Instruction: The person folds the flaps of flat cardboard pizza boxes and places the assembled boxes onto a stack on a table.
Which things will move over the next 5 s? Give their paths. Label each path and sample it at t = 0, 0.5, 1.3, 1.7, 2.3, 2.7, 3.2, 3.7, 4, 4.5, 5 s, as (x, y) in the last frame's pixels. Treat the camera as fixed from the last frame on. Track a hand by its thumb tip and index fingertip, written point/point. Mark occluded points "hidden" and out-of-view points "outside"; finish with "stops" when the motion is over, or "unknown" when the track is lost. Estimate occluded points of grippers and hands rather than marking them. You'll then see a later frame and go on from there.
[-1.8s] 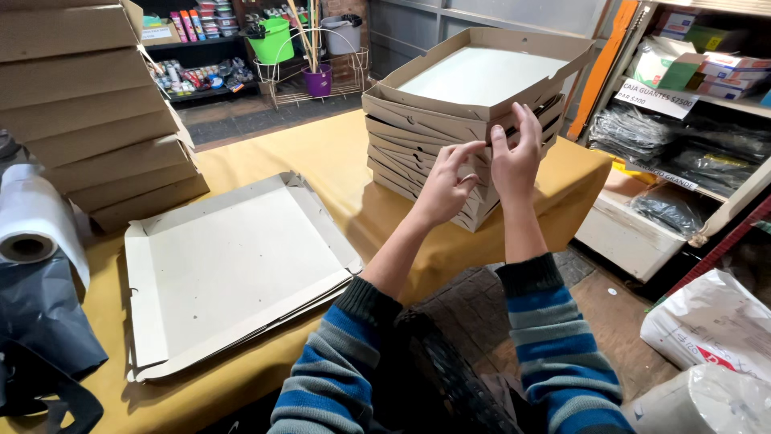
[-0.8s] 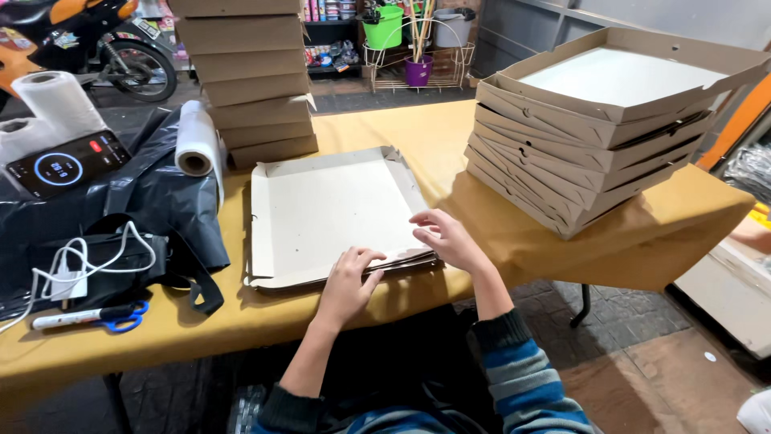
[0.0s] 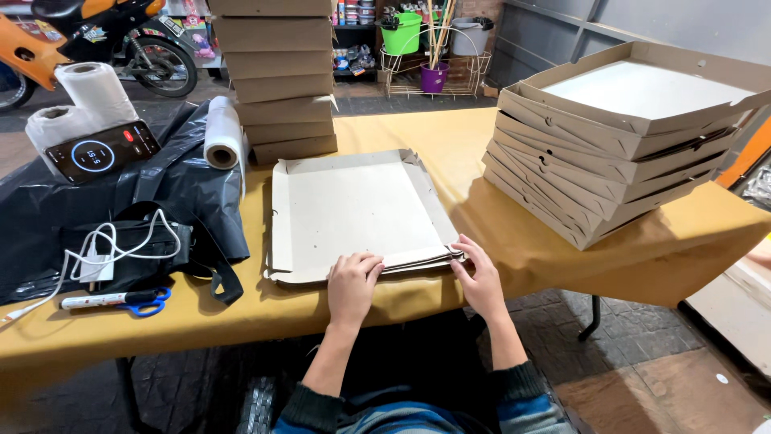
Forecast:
cardboard pizza box: (358, 215) (357, 214) (358, 228) (356, 230) stops
left hand: (385, 265)/(383, 262) (375, 257)/(381, 248) (362, 279)/(383, 266) (367, 282)/(383, 274) (370, 283)/(385, 277) (373, 284)/(388, 276) (386, 289)/(396, 282) stops
right hand: (452, 262)/(451, 244) (451, 263)/(455, 243) (458, 266)/(466, 247) (461, 261)/(459, 253) (445, 268)/(455, 264) (446, 267)/(452, 264) (440, 269)/(451, 262) (443, 266)/(454, 260) (441, 266)/(449, 263) (451, 263)/(459, 259) (437, 269)/(444, 266)

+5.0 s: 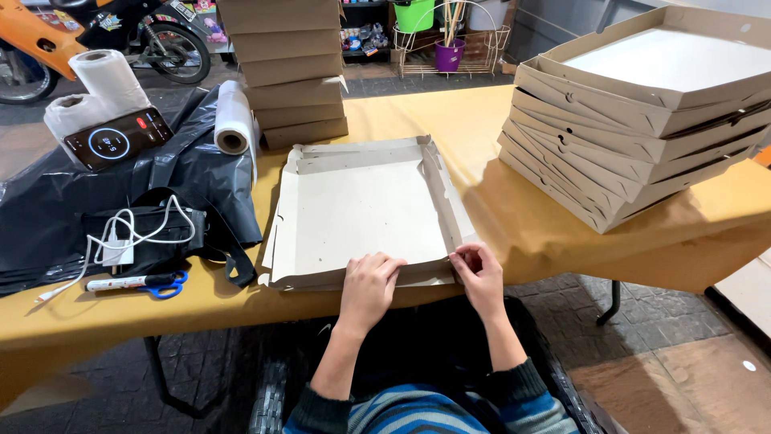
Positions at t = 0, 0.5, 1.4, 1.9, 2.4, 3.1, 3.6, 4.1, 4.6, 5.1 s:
cardboard pizza box: (363, 216) (368, 212) (381, 205) (381, 204) (382, 200) (382, 209) stops
left hand: (398, 271)/(406, 266) (329, 279)/(328, 264) (392, 296)/(393, 294) (409, 295)/(437, 275) (411, 274)/(414, 266) (421, 286)/(426, 274) (415, 278)/(417, 274) (418, 277)/(417, 274) (423, 281)/(411, 282) (418, 289)/(413, 281)
right hand: (450, 254)/(456, 250) (464, 249)/(466, 245) (453, 256)/(451, 239) (439, 268)/(442, 246) (417, 280)/(414, 268) (432, 287)/(429, 278) (425, 280)/(425, 272) (424, 280)/(426, 269) (440, 290)/(433, 270) (437, 285)/(434, 273)

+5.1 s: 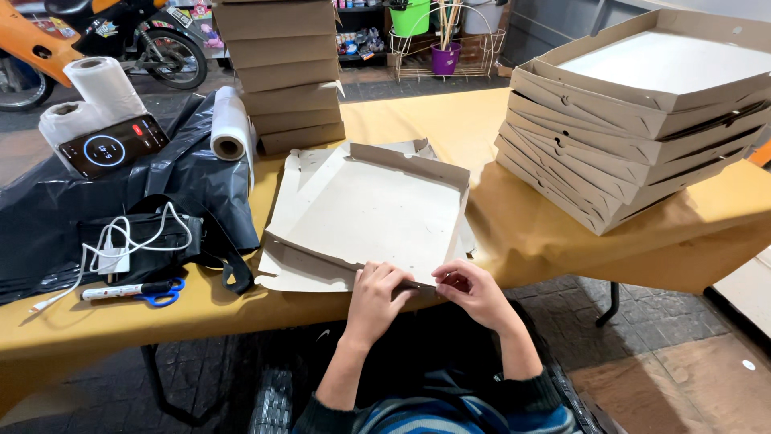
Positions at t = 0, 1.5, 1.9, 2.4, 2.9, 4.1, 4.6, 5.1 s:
left hand: (417, 292)/(412, 285) (414, 282)/(420, 273) (414, 285)/(419, 280) (381, 278)/(384, 269) (314, 272)/(303, 262) (408, 303)/(417, 294) (417, 289)/(416, 286) (423, 284)/(424, 282)
right hand: (436, 288)/(433, 276) (425, 287)/(419, 275) (430, 274)/(422, 268) (452, 261)/(450, 259) (457, 260)/(457, 255) (454, 262)/(461, 243) (427, 283)/(436, 251) (433, 281)/(442, 243)

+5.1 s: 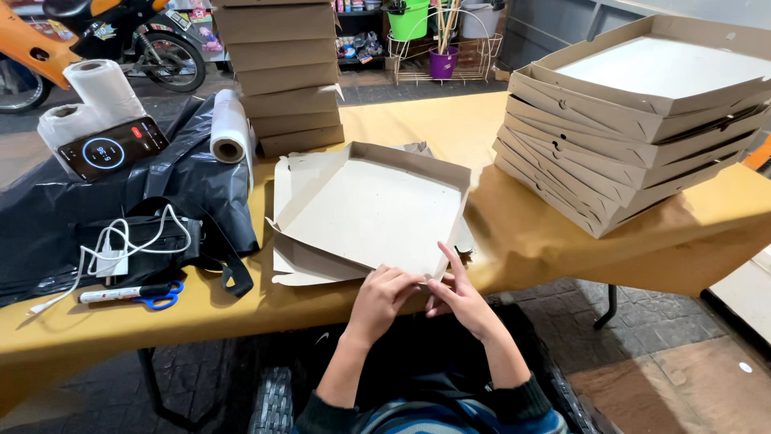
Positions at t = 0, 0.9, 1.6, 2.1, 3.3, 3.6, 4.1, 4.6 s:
cardboard pizza box: (375, 212) (384, 208) (382, 207) (406, 211) (420, 228) (391, 222) (369, 210) (367, 212)
left hand: (421, 286)/(422, 283) (410, 278)/(432, 265) (407, 285)/(429, 264) (362, 271)/(358, 250) (402, 325)/(400, 322) (416, 307)/(420, 306) (412, 297)/(427, 276) (411, 292)/(425, 277)
right hand: (431, 283)/(440, 245) (422, 277)/(440, 244) (433, 270)/(437, 249) (492, 251)/(497, 240) (504, 249)/(533, 229) (456, 260)/(467, 235) (423, 292)/(441, 240) (425, 280)/(437, 244)

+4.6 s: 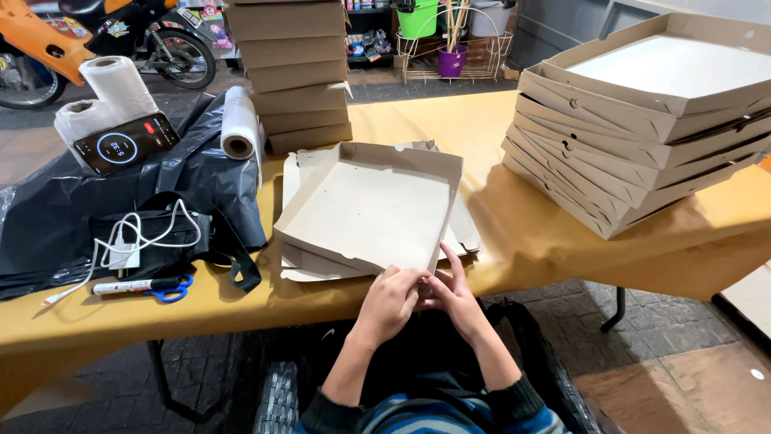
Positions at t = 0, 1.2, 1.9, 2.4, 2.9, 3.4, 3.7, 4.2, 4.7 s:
cardboard pizza box: (375, 210) (393, 207) (457, 179) (471, 202) (504, 200) (530, 187) (541, 182) (540, 181) (532, 176)
cardboard pizza box: (365, 213) (365, 213) (365, 213) (365, 213) (365, 213) (365, 213) (365, 213) (365, 213) (373, 199)
left hand: (418, 289)/(431, 275) (344, 250)/(340, 247) (399, 260)/(371, 218) (466, 271)/(431, 227) (512, 259)/(478, 205) (548, 239)/(520, 195) (555, 233)/(531, 192) (522, 241)/(521, 220) (471, 234)/(470, 215)
right hand: (431, 278)/(444, 242) (491, 253)/(487, 233) (610, 182)/(589, 165) (578, 203)/(577, 197) (602, 214)/(603, 206) (634, 205)/(633, 200) (637, 197)/(651, 195) (624, 207)/(634, 198) (489, 199)/(489, 189)

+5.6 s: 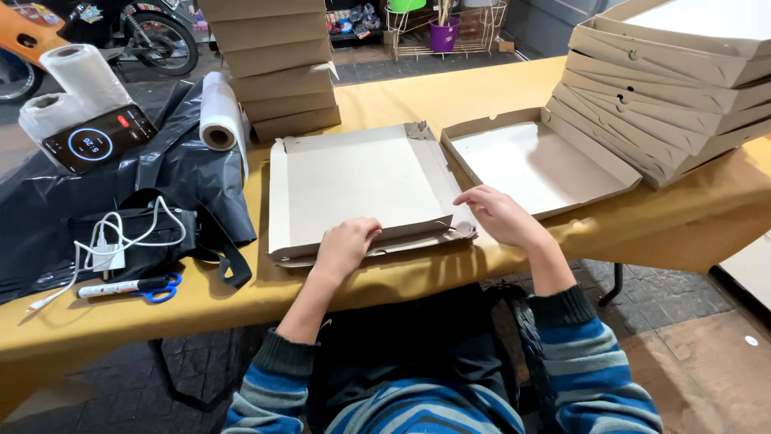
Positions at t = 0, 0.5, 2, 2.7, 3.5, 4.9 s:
cardboard pizza box: (359, 190) (363, 183) (358, 193) (357, 192) (359, 183) (340, 195)
left hand: (379, 231)/(382, 234) (380, 222)/(376, 223) (383, 232)/(380, 234) (385, 243)/(383, 242) (316, 258)/(324, 248) (408, 262)/(410, 258)
right hand: (476, 209)/(455, 203) (475, 205)/(465, 200) (446, 215)/(444, 206) (448, 214)/(451, 202) (459, 207)/(464, 197) (425, 253)/(416, 220)

